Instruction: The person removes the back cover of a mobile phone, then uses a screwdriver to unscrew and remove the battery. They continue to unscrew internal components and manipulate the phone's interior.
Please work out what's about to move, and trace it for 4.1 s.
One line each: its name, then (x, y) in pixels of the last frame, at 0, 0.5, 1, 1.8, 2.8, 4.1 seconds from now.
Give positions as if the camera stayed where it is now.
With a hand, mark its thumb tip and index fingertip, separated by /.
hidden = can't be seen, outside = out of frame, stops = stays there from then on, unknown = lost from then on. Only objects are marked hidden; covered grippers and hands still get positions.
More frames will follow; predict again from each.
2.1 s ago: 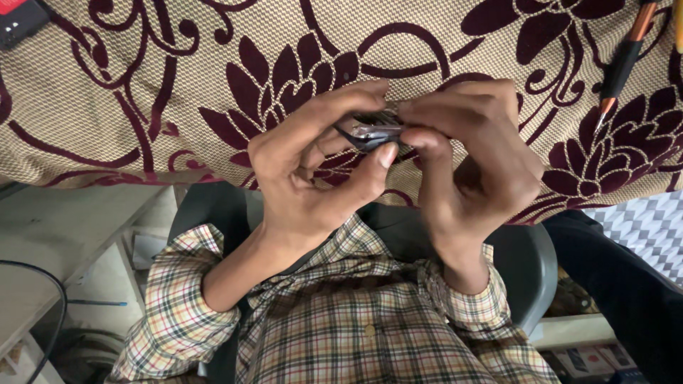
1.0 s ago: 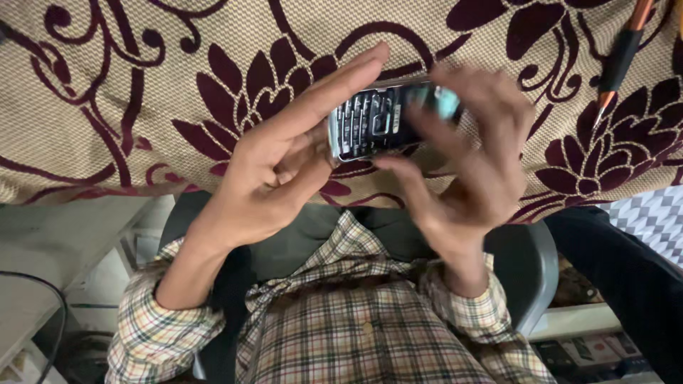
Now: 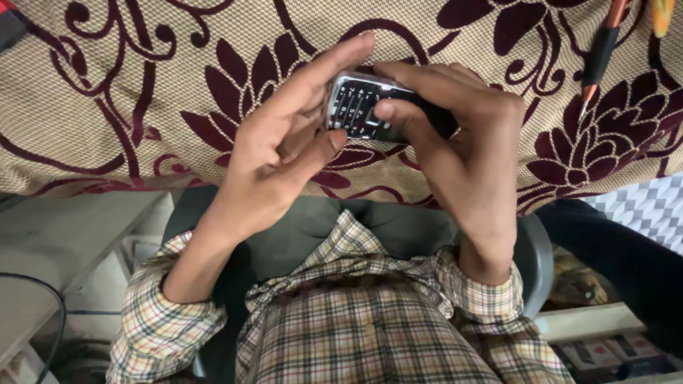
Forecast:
black keypad mobile phone: (391, 111) (391, 123) (387, 129) (386, 110) (390, 118) (373, 112)
phone front cover frame: (395, 113) (393, 125) (388, 133) (391, 115) (393, 122) (480, 53)
left hand: (345, 142)/(347, 57) (361, 135)/(356, 71) (358, 125)/(351, 78) (352, 131)/(335, 61) (358, 143)/(345, 63) (360, 141)/(359, 53)
right hand: (392, 113)/(386, 69) (399, 112)/(391, 79) (389, 109)/(381, 92) (409, 80)/(397, 85) (370, 166)/(401, 95) (534, 38)/(520, 6)

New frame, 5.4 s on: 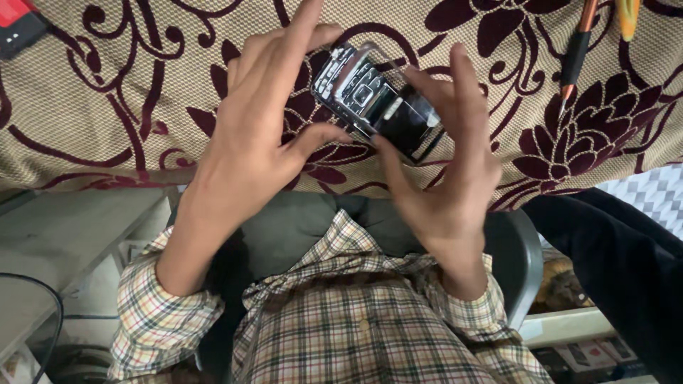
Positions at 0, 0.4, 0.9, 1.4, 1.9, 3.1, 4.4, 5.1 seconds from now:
black keypad mobile phone: (376, 103) (367, 104) (368, 104) (387, 110) (419, 151) (369, 103) (387, 88) (418, 95)
phone front cover frame: (391, 107) (370, 107) (371, 107) (389, 117) hidden (373, 109) (389, 90) hidden
left hand: (355, 141)/(313, 11) (343, 126)/(339, 47) (329, 107)/(349, 48) (347, 118)/(349, 76) (383, 177)/(395, 162) (351, 107)/(336, 48) (363, 95)/(352, 12) (379, 124)/(390, 56)
right hand: (374, 133)/(460, 63) (352, 134)/(428, 59) (346, 131)/(407, 74) (358, 135)/(421, 90) (397, 152)/(459, 145) (362, 135)/(391, 68) (438, 108)/(431, 83) (478, 115)/(488, 88)

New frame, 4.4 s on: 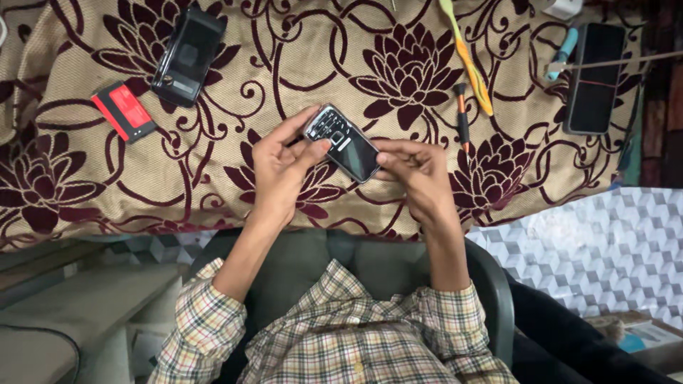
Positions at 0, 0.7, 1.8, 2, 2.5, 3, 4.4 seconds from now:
black keypad mobile phone: (344, 143) (359, 142) (350, 151) (350, 150) (364, 149) (360, 152) (346, 144)
left hand: (326, 142)/(317, 105) (338, 159)/(337, 122) (333, 151)/(344, 141) (333, 155)/(346, 136) (349, 162)/(347, 138) (353, 165)/(355, 141) (341, 148)/(342, 135)
right hand: (380, 155)/(374, 142) (400, 153)/(399, 136) (362, 153)/(360, 142) (365, 154)/(362, 144) (376, 148)/(372, 130) (381, 164)/(378, 147) (368, 147)/(364, 134)

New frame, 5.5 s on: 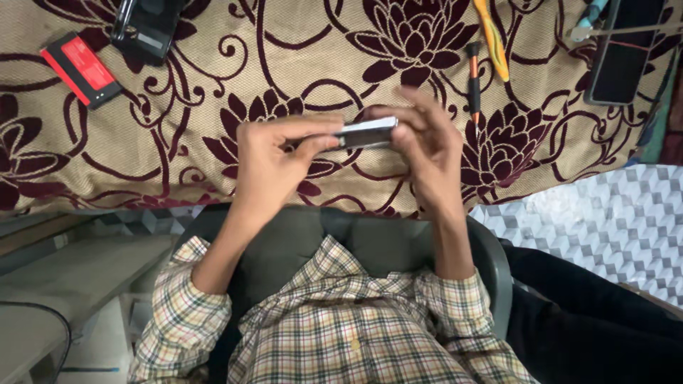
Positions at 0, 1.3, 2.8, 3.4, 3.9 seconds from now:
black keypad mobile phone: (357, 132) (361, 103) (354, 111) (340, 119) (336, 116)
red and black phone battery: (81, 70) (75, 58) (339, 115) (316, 96) (226, 91)
black phone back cover: (147, 19) (147, 19) (147, 19) (147, 19) (120, 40)
left hand: (331, 135)/(340, 119) (112, 81)/(39, 32) (339, 132)/(340, 84) (311, 90)/(300, 69) (198, 79)/(177, 55)
right hand: (396, 129)/(397, 95) (383, 125)/(394, 98) (398, 129)/(402, 110) (360, 148)/(374, 118) (372, 137)/(395, 104)

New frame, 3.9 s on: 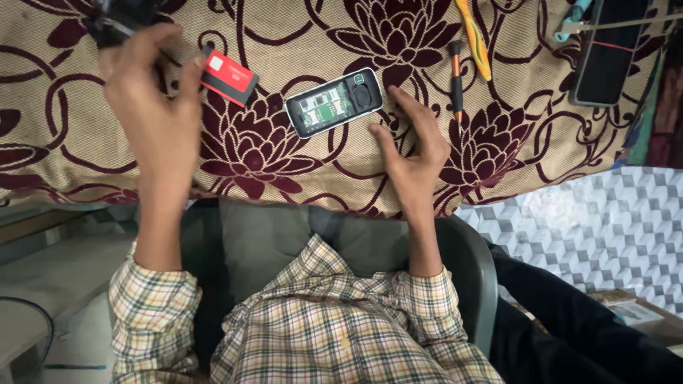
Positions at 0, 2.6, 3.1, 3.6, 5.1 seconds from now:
black keypad mobile phone: (334, 103) (331, 119) (329, 120) (347, 118) (341, 117)
orange and black screwdriver: (457, 86) hidden hidden hidden (348, 45)
left hand: (198, 60)/(178, 34) (339, 139)/(328, 107) (338, 139)/(327, 111) (345, 143)/(337, 92) (323, 97)/(320, 87)

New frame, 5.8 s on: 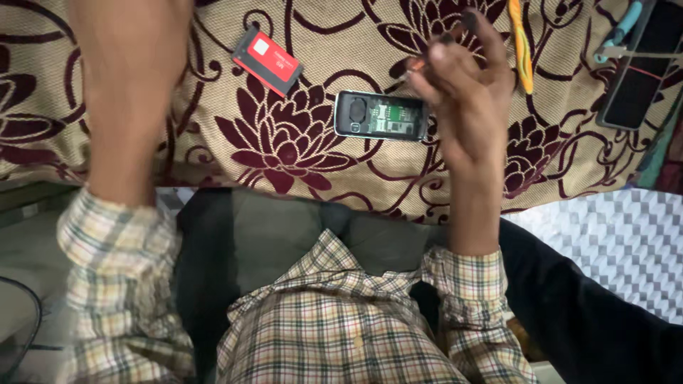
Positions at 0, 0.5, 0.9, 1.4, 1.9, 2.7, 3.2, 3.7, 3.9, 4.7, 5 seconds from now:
black keypad mobile phone: (380, 116) (380, 116) (381, 112) (380, 119) (370, 104) (374, 90) stops
orange and black screwdriver: (440, 47) (485, 69) (480, 93) (478, 91) (469, 104) (446, 118) stops
right hand: (440, 56)/(469, 15) (480, 78)/(520, 45) (474, 101)/(535, 68) (470, 100)/(524, 73) (463, 114)/(521, 82) (437, 128)/(496, 96) (435, 128)/(498, 102) (436, 130)/(500, 104) (437, 130)/(501, 99) (439, 120)/(505, 86) (440, 124)/(502, 93)

